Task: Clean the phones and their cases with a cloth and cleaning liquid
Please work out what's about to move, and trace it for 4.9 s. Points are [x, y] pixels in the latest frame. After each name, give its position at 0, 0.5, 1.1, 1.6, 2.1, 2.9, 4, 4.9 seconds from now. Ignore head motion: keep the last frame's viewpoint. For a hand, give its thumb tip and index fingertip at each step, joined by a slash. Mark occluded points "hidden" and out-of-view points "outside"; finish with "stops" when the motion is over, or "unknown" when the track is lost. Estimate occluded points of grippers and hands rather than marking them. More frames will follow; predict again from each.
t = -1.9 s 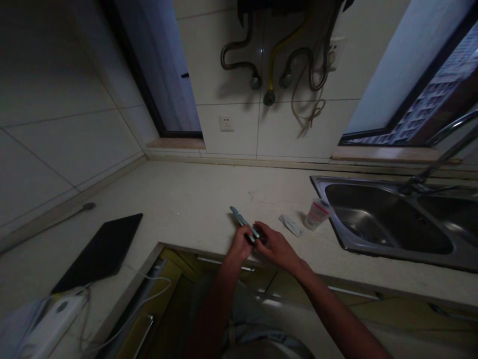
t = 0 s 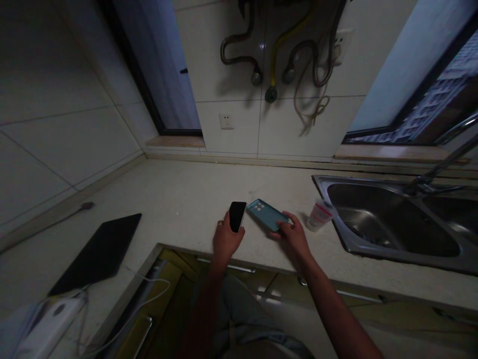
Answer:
black-screened smartphone: [236, 218] [231, 222] [231, 225] stops
teal phone case: [269, 216] [268, 225] [267, 230] [269, 227] stops
clear cleaning liquid bottle with pink label: [320, 215] [320, 215] [320, 215] [320, 215] [320, 215] hidden [307, 227] [289, 240]
left hand: [242, 228]/[228, 212] [238, 227]/[224, 215] [237, 228]/[224, 219] [237, 228]/[226, 221] [276, 234]/[274, 218] [292, 247]/[290, 237] [294, 231]/[284, 222] [263, 230]/[269, 232]
right hand: [279, 221]/[283, 213] [275, 240]/[279, 227] [274, 248]/[276, 237] [287, 247]/[284, 238] [348, 231]/[359, 223] unknown

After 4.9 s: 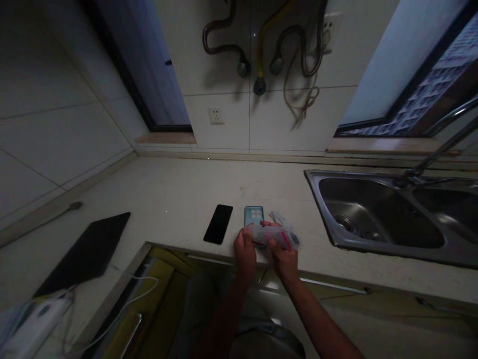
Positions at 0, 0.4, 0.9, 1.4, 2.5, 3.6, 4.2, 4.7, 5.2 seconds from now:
clear cleaning liquid bottle with pink label: [273, 236] [276, 236] [289, 228] [308, 220] [318, 222] [288, 227] [288, 234] [282, 231] [289, 228]
small white cloth: [279, 220] [279, 220] [279, 220] [279, 220] [281, 222] [263, 240] stops
left hand: [247, 227]/[255, 229] [248, 227]/[254, 227] [251, 224]/[256, 222] [279, 249]/[279, 244] [275, 223]/[278, 224] [268, 233]/[267, 220] [261, 224]/[266, 220] stops
right hand: [270, 240]/[270, 226] [274, 238]/[275, 226] [304, 223]/[299, 219] [315, 217]/[313, 214] [326, 220]/[327, 216] [279, 228]/[284, 214] [277, 233]/[282, 218] [272, 235]/[280, 218] [278, 232]/[285, 217]

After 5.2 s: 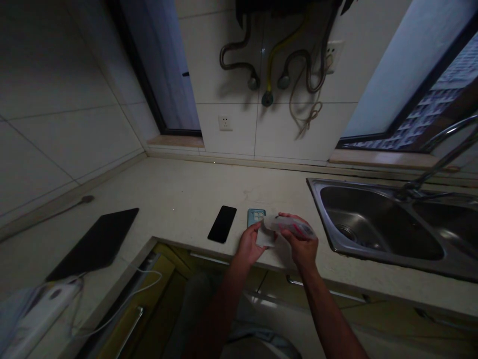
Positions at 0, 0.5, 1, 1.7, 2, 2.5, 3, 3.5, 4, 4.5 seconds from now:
clear cleaning liquid bottle with pink label: [291, 227] [282, 233] [286, 229] [295, 226] [295, 226] [295, 227] [300, 227] [299, 226] [298, 226] [302, 226]
right hand: [281, 231]/[288, 218] [272, 237]/[276, 223] [278, 231]/[283, 219] [298, 225]/[300, 217] [297, 226]/[298, 218] [298, 225]/[301, 218] [304, 225]/[306, 218] [302, 225]/[305, 218] [300, 225]/[304, 218] [296, 225]/[302, 218]

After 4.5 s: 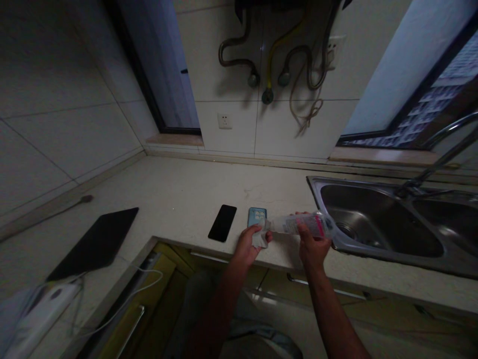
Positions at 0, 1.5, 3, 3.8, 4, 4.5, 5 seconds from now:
clear cleaning liquid bottle with pink label: [302, 224] [293, 217] [290, 212] stops
left hand: [261, 228]/[263, 225] [261, 224]/[262, 224] [254, 222]/[256, 219] [264, 230]/[262, 222] [261, 230]/[260, 230] [258, 228]/[254, 231] [232, 219]/[232, 215]
right hand: [297, 223]/[302, 217] [282, 216]/[289, 210] [260, 226]/[260, 226] [262, 230]/[264, 228] [263, 231]/[265, 230] [258, 232]/[258, 233] [266, 228]/[267, 228]

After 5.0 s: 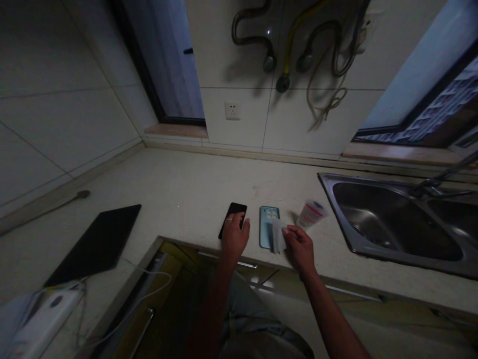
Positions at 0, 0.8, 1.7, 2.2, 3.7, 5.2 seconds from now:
teal phone case: [269, 227] [269, 227] [271, 237] [274, 232] [267, 234] [267, 237]
small white cloth: [278, 235] [278, 234] [279, 235] [278, 234] [264, 260] [260, 218]
left hand: [246, 219]/[245, 215] [248, 226]/[237, 213] [264, 229]/[262, 214] [266, 232]/[269, 218] [250, 215]/[268, 216] [258, 215]/[272, 217]
right hand: [284, 231]/[284, 230] [286, 229]/[287, 232] [286, 230]/[287, 232] [285, 231]/[285, 234] [270, 268]/[262, 271] [263, 221]/[258, 217]

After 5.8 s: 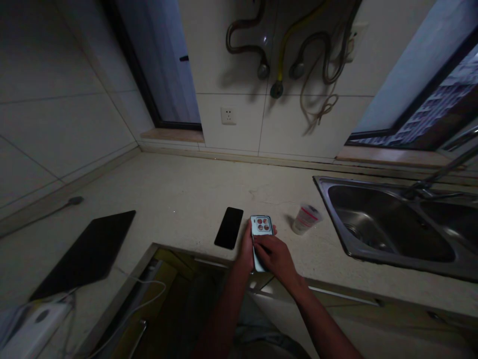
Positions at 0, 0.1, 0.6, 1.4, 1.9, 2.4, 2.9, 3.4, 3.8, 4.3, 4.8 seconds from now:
small white cloth: [254, 240] [254, 244] [257, 263] [269, 258] [268, 258] [269, 259] [268, 259] [268, 259] [267, 242] [253, 222] [253, 239]
right hand: [257, 245]/[251, 243] [257, 249]/[252, 248] [261, 271]/[256, 272] [272, 263]/[269, 263] [272, 263]/[269, 263] [272, 264]/[268, 264] [272, 265]/[268, 264] [272, 264]/[268, 265] [273, 246]/[270, 243] [256, 224]/[253, 223] [254, 243]/[251, 245]

